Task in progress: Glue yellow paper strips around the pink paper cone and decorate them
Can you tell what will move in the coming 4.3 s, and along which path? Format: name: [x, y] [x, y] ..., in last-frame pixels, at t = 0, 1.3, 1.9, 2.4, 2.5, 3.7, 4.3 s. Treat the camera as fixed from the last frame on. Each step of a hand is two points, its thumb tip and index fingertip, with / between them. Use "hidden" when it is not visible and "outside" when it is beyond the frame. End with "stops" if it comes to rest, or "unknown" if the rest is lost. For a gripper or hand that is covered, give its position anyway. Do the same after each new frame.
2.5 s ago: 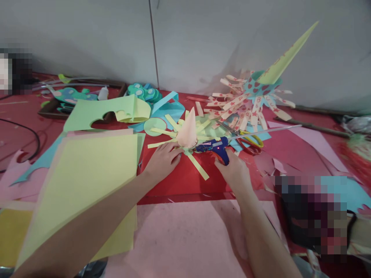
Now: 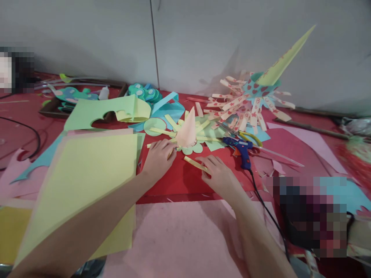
yellow paper strip: [195, 164] [193, 156] [202, 145] [181, 149] [182, 151] [188, 163] [188, 160]
left hand: [173, 148]/[178, 148] [181, 149]/[179, 158] [184, 152]/[182, 160] [183, 151]/[182, 160] [184, 151]/[182, 159] [188, 160]/[183, 165] [187, 159]/[183, 163]
right hand: [207, 171]/[196, 161] [197, 162]/[191, 160] [210, 157]/[205, 148] [194, 167]/[183, 161] [195, 166]/[184, 159] [192, 154]/[192, 155] [193, 156]/[193, 149]

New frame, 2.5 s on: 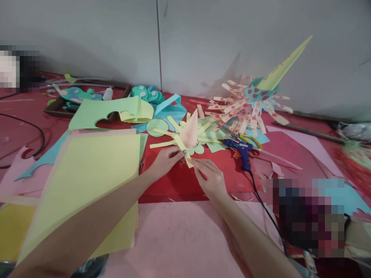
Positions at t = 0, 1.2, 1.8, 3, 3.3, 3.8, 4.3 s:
yellow paper strip: [184, 151] [190, 163] stops
left hand: [186, 151]/[184, 160] [190, 161]/[185, 165] [189, 160]/[185, 164] [187, 161]/[187, 151] [187, 161]/[187, 150] [187, 161]/[187, 151] [188, 160]/[186, 157]
right hand: [197, 167]/[186, 160] [195, 154]/[194, 156] [195, 156]/[195, 150] [196, 157]/[190, 148] stops

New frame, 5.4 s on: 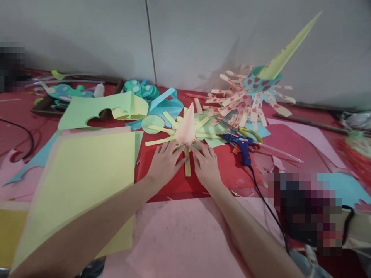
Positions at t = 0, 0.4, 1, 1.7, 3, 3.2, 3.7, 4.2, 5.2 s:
left hand: [184, 157]/[184, 146] [183, 157]/[183, 148] [184, 156]/[184, 145] [185, 166]/[184, 168] [187, 167]/[184, 173] stops
right hand: [197, 156]/[188, 144] [197, 157]/[189, 145] [197, 156]/[189, 146] [198, 155]/[188, 152] [196, 154]/[188, 148] [196, 154]/[188, 147] [192, 154]/[187, 146] [194, 155]/[188, 151] [194, 160]/[185, 147]

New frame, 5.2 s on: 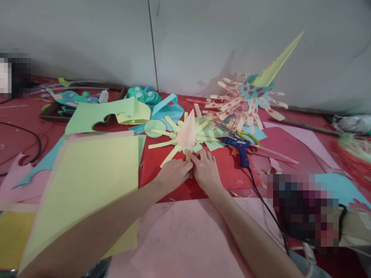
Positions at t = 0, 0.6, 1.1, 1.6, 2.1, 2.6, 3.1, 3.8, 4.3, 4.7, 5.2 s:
bunch of yellow paper strips: [202, 127] [202, 127] [197, 112] [192, 100] [225, 106] [201, 161] [203, 152] [214, 142] [198, 109] stops
left hand: [189, 169]/[186, 173] [191, 171]/[186, 173] [190, 171]/[187, 172] [190, 171]/[186, 174] [189, 165]/[186, 169] [176, 151]/[176, 163] [180, 151]/[173, 161] [178, 149]/[172, 158] [178, 150]/[173, 160] [175, 148]/[170, 160] [182, 153]/[179, 155]
right hand: [195, 162]/[186, 150] [205, 125]/[200, 122] [196, 123]/[192, 122] [204, 104]/[203, 105] [220, 122]/[227, 125] [203, 170]/[209, 168] [207, 159]/[207, 159] [219, 152]/[218, 153] [207, 113]/[204, 111] [216, 150]/[209, 146] [193, 161]/[184, 164]

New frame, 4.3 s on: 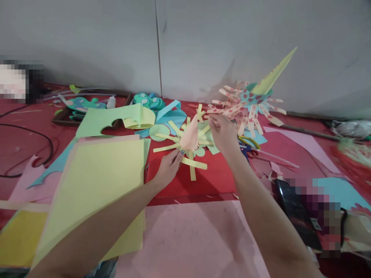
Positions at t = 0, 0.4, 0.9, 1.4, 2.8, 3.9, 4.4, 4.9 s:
blue hot glue gun: [244, 151] [244, 151] [244, 151] [244, 151] [244, 147] [237, 142] [222, 147] [218, 146]
pink paper cone with yellow strips: [190, 137] [190, 137] [190, 137] [190, 137] [188, 129] [187, 133] stops
yellow paper strip: [192, 168] [192, 168] [192, 168] [192, 168] [180, 162] hidden hidden hidden
yellow paper strip: [195, 164] [194, 159] [193, 161] [206, 159] [197, 174] stops
left hand: [182, 153]/[177, 162] [180, 151]/[174, 162] [186, 156]/[183, 157] [184, 144]/[184, 143] [193, 107]/[194, 107] [193, 163]/[194, 159] [193, 166]/[193, 160] [194, 168]/[193, 159]
right hand: [209, 118]/[206, 116] [218, 153]/[211, 150] [196, 163]/[188, 167] [208, 158]/[208, 165] [239, 150]/[243, 152] [237, 142]/[234, 150] [214, 156]/[225, 152] [214, 155]/[221, 151]

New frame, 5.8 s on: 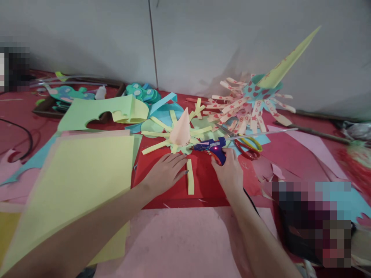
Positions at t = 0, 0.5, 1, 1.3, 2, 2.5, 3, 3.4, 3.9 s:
blue hot glue gun: [215, 147] [225, 146] [239, 146] stops
yellow paper strip: [190, 177] [190, 177] [190, 177] [190, 177] [189, 170] [191, 168] [190, 168] [196, 165] [206, 156]
left hand: [187, 169]/[188, 160] [187, 170]/[188, 160] [187, 170]/[187, 159] [191, 183]/[188, 177] [191, 194]/[188, 193] [189, 181]/[188, 182] [184, 169]/[182, 172] [182, 165]/[184, 156] [179, 163]/[181, 156]
right hand: [214, 157]/[218, 152] [216, 153]/[226, 152] [236, 149]/[247, 150] [229, 151]/[232, 152] [211, 157]/[211, 156] [209, 157]/[208, 157] [193, 176]/[189, 175] [201, 167]/[198, 166] [212, 157]/[212, 158]

